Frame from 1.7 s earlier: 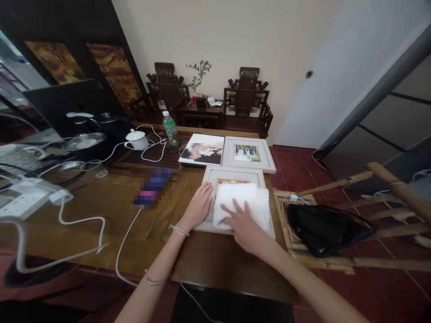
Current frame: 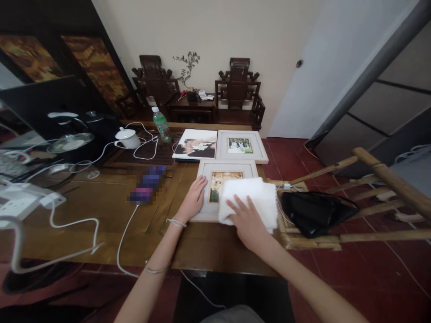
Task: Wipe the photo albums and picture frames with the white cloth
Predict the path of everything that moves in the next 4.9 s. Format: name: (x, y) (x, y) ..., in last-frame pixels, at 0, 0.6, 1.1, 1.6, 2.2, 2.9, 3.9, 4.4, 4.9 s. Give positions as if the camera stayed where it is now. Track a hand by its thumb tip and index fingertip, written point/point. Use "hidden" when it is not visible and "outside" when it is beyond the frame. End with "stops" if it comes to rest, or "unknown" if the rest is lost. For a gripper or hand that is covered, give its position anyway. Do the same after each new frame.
white cloth: (248, 201) (263, 172) (258, 190) (234, 161) (262, 208) (246, 174) (245, 186) (238, 180) (224, 202)
right hand: (237, 220)/(228, 219) (258, 189)/(247, 183) (257, 207)/(238, 197) (226, 174)/(222, 174) (263, 233)/(242, 226) (241, 190)/(232, 186) (242, 205)/(228, 198) (237, 195)/(220, 188) (222, 223)/(205, 221)

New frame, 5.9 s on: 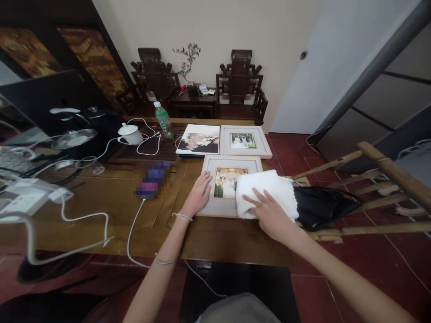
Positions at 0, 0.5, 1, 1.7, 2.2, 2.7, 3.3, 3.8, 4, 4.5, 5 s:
white cloth: (266, 194) (233, 192) (263, 190) (260, 170) (258, 185) (251, 159) (255, 202) (256, 160) (253, 167) (246, 193) (248, 167)
right hand: (263, 215)/(247, 215) (226, 211)/(218, 210) (270, 214)/(252, 214) (261, 188)/(246, 185) (276, 208)/(255, 200) (249, 175)/(238, 168) (259, 228)/(238, 219) (251, 172)/(241, 163) (246, 182)/(238, 174) (247, 211)/(230, 205) (243, 181)/(231, 175)

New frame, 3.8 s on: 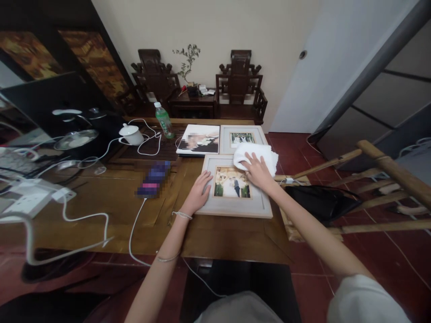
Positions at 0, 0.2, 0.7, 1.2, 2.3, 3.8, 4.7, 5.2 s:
white cloth: (256, 159) (253, 166) (246, 191) (248, 166) (229, 170) (272, 182) (259, 156) (274, 191)
left hand: (210, 185)/(215, 177) (211, 185)/(215, 177) (211, 185)/(215, 177) (211, 185)/(215, 177) (206, 181)/(207, 166) (205, 190)/(217, 176) (205, 189)/(217, 179) (205, 188)/(217, 180)
right hand: (251, 171)/(241, 163) (246, 181)/(238, 174) (247, 210)/(231, 204) (243, 180)/(231, 174) (218, 185)/(212, 183) (272, 202)/(260, 202) (254, 166)/(246, 168) (270, 210)/(257, 207)

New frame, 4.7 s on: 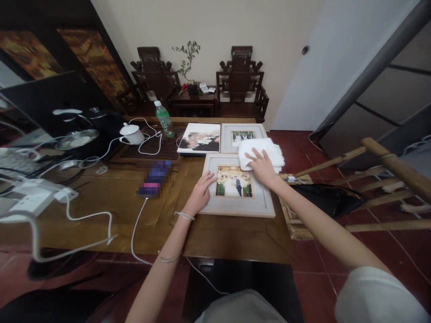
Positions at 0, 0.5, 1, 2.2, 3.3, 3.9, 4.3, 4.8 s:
white cloth: (261, 154) (276, 190) (269, 164) (253, 173) (252, 178) (255, 167) (253, 174) (252, 186)
right hand: (255, 165)/(247, 167) (272, 210)/(258, 206) (265, 178)/(253, 174) (249, 189)/(237, 182) (249, 196)/(235, 190) (250, 181)/(237, 173) (246, 191)/(235, 184) (247, 204)/(231, 194)

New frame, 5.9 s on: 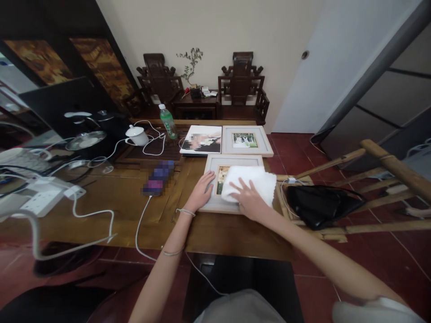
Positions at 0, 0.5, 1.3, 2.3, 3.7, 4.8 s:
white cloth: (249, 186) (247, 175) (232, 161) (273, 186) (251, 158) (250, 167)
right hand: (243, 203)/(229, 195) (242, 193)/(228, 188) (223, 175)/(217, 172) (269, 203)/(255, 198) (248, 171)/(237, 169) (246, 184)/(234, 179)

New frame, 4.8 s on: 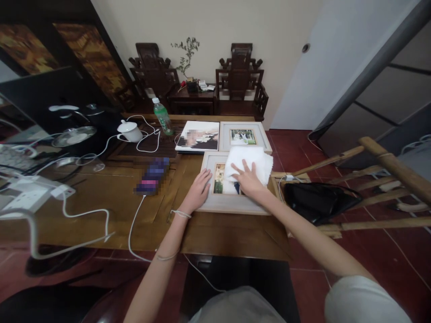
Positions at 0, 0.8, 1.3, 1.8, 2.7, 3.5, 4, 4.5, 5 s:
white cloth: (249, 165) (244, 154) (233, 195) (229, 163) (232, 188) (273, 169) (278, 189) (228, 151) (265, 154)
left hand: (211, 184)/(215, 174) (209, 183)/(215, 174) (209, 179)/(212, 171) (209, 179)/(208, 167) (206, 182)/(213, 173) (205, 186)/(217, 182) (206, 185)/(216, 175) stops
right hand: (244, 182)/(231, 177) (246, 169)/(229, 164) (235, 215)/(214, 214) (222, 179)/(212, 175) (225, 207)/(216, 207) (268, 184)/(255, 181) (278, 209)/(259, 205) (221, 164)/(215, 162) (261, 163)/(251, 164)

